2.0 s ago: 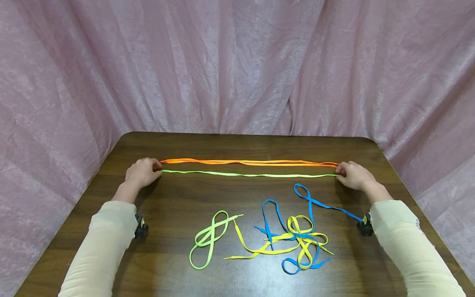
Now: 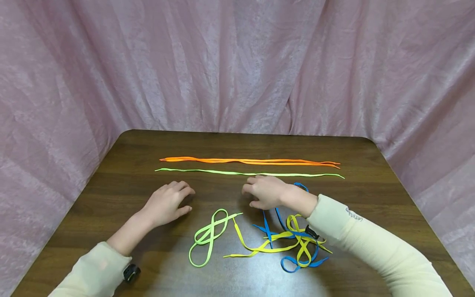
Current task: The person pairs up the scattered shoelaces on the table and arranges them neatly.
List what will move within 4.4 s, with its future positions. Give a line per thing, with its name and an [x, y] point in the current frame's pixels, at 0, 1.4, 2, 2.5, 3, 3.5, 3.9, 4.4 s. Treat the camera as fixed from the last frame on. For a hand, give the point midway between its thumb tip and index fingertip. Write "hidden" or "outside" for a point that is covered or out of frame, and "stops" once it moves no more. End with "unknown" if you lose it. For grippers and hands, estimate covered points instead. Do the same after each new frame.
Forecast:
neon green shoelace: [212, 231] [213, 230] [219, 223] [224, 219] [227, 217] [228, 211] [229, 208] [230, 200]
left hand: [191, 201] [199, 226] [207, 243] [198, 250] [193, 241] [188, 224] [180, 213] [171, 202]
right hand: [245, 200] [229, 208] [240, 189] [249, 182] [253, 181] [261, 178] [271, 177] [288, 179]

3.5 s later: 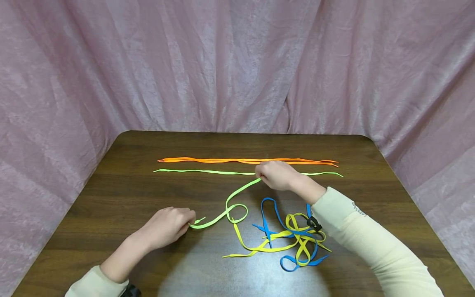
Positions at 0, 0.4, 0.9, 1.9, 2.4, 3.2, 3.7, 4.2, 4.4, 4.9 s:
neon green shoelace: [227, 210] [228, 208] [229, 200] [241, 186] [244, 182] [245, 179] [246, 175] stops
left hand: [187, 224] [178, 213] [170, 203] [160, 192] [155, 183] [150, 176] [154, 172] stops
right hand: [259, 177] [269, 176] [287, 178] [316, 177] [326, 178] [334, 178] [335, 172] [334, 174] stops

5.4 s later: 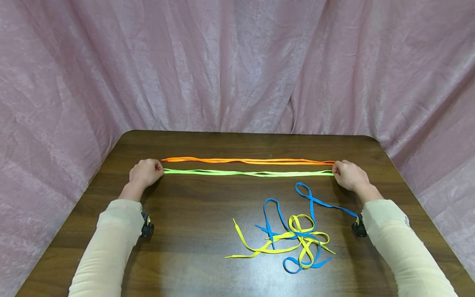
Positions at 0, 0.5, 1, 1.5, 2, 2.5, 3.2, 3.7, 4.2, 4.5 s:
left hand: [158, 172] [160, 171] [166, 171] [186, 174] [206, 181] [226, 194] [249, 208] [262, 205] stops
right hand: [333, 173] [332, 176] [332, 179] [334, 187] [342, 202] [351, 213] [356, 208] [354, 201] [350, 202] [348, 201]

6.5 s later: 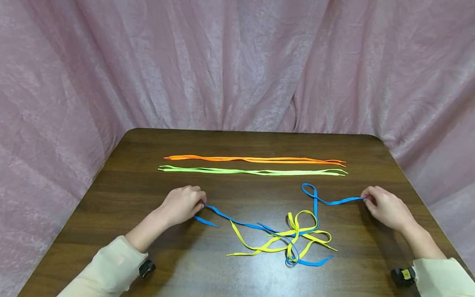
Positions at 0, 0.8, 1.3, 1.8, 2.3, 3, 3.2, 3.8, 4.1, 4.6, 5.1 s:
blue shoelace: [315, 209] [315, 209] [315, 209] [314, 202] [314, 207] [311, 204] [312, 208] [307, 211] [301, 207] [295, 197] [276, 192]
tangle of yellow shoelaces: [297, 235] [297, 235] [297, 235] [297, 235] [297, 235] [293, 236] [289, 237] [279, 233] stops
left hand: [201, 204] [263, 208] [298, 218] [310, 227] [303, 226] [305, 218] [302, 218] [276, 212] [263, 204] [230, 196] [202, 189]
right hand: [361, 200] [359, 198] [357, 197] [354, 198] [351, 198] [351, 200] [352, 200] [359, 199] [363, 199] [365, 199] [361, 197]

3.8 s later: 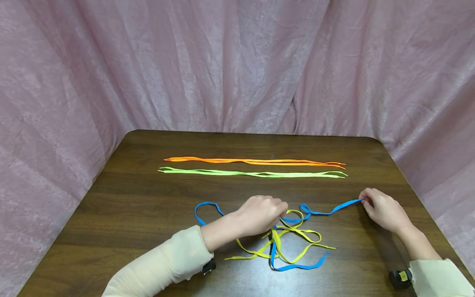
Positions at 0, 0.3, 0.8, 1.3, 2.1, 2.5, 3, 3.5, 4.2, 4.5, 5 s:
blue shoelace: [307, 213] [301, 209] [295, 199] [275, 194] [263, 189] [258, 188] [255, 188] stops
left hand: [275, 214] [263, 206] [229, 197] [202, 190] [171, 181] [163, 181] stops
right hand: [359, 201] [363, 201] [365, 201] [361, 199] [352, 194] [350, 192] [348, 191] [344, 187] [341, 188] stops

